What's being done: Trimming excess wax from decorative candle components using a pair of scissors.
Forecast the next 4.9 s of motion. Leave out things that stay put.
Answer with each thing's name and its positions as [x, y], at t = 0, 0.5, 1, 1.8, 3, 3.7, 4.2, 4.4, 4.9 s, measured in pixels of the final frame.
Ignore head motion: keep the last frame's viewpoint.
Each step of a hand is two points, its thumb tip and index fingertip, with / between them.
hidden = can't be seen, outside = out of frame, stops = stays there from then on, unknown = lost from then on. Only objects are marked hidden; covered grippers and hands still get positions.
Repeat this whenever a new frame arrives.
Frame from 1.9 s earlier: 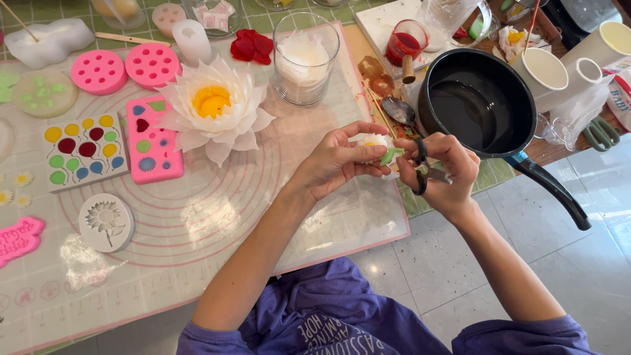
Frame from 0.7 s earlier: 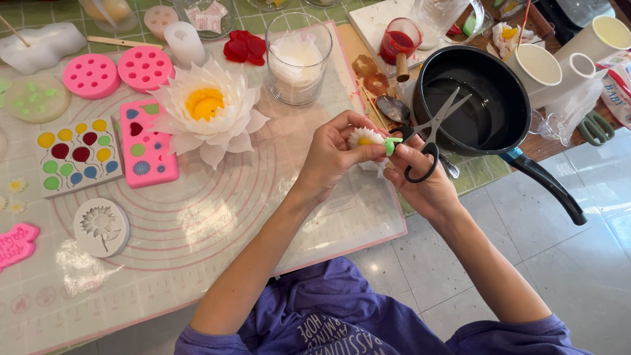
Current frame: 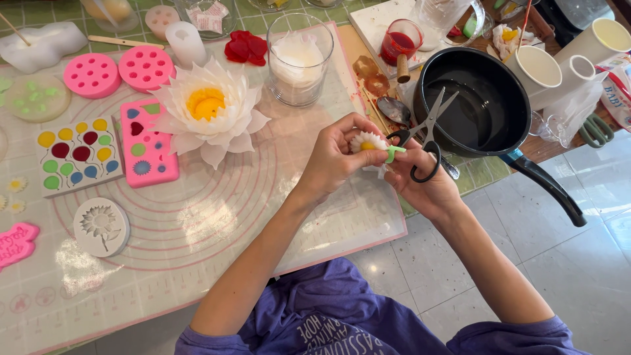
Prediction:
white wax daisy with yellow center and green stem: [373, 145] [373, 145] [377, 133] [398, 119] [391, 125] [401, 123] [406, 122] [400, 126] [407, 123]
black-handled scissors: [429, 126] [435, 136] [435, 141] [450, 130] [441, 128] [454, 141] [460, 149] [457, 153] [459, 147]
left hand: [386, 155]/[378, 135] [386, 153]/[380, 125] [379, 137]/[375, 109] [378, 145]/[381, 130] [377, 154]/[372, 144] [375, 148]/[377, 135] [382, 152]/[378, 135] [380, 149]/[378, 139] [365, 129]/[374, 136]
right hand: [402, 155]/[394, 143] [400, 160]/[410, 153] [392, 159]/[402, 152] [401, 137]/[413, 136] [400, 143]/[405, 138] [404, 143]/[420, 141] [404, 143]/[423, 143] [397, 145]/[418, 147] [403, 142]/[422, 143]

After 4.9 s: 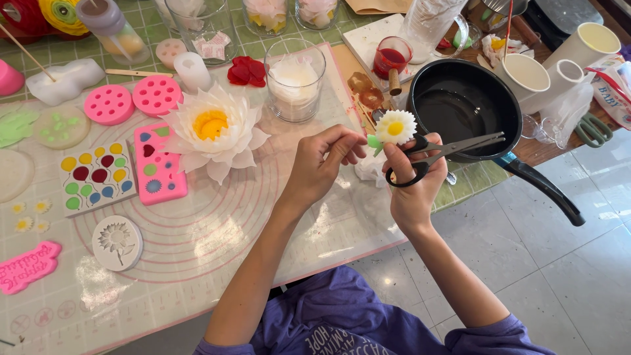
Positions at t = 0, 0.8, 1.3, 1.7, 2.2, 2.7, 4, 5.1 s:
white wax daisy with yellow center and green stem: [393, 130] [377, 145] [388, 135] [386, 139] [381, 146] [376, 139] [343, 126] [343, 126]
black-handled scissors: [444, 150] [428, 146] [438, 144] [434, 139] [430, 137] [426, 136] [375, 169] [377, 169]
left hand: [354, 137]/[365, 144] [350, 134]/[360, 147] [367, 161]/[374, 150] [362, 162]/[379, 163] [363, 170]/[370, 169] [344, 134]/[362, 149] [338, 135]/[345, 126] [338, 135]/[345, 126]
right hand: [390, 148]/[409, 148] [382, 153]/[399, 153] [395, 145]/[403, 148] [397, 148]/[400, 148] [390, 152]/[392, 153] [383, 146]/[400, 148] [364, 186]/[393, 182] [369, 182]/[401, 183]

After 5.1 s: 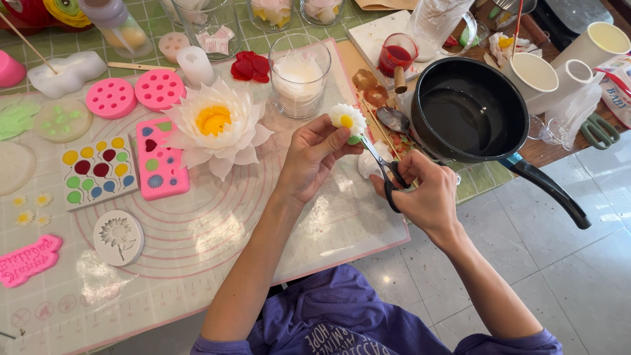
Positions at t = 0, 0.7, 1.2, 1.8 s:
white wax daisy with yellow center and green stem: [348, 122] [346, 125] [353, 138] [353, 140]
black-handled scissors: [382, 166] [420, 156] [422, 167] [417, 174]
left hand: [343, 131]/[350, 122] [345, 134]/[351, 117] [359, 149]/[363, 137] [360, 151]/[364, 140]
right hand: [373, 179]/[406, 180] [377, 164]/[399, 152] [381, 156]/[404, 152] [379, 156]/[403, 156]

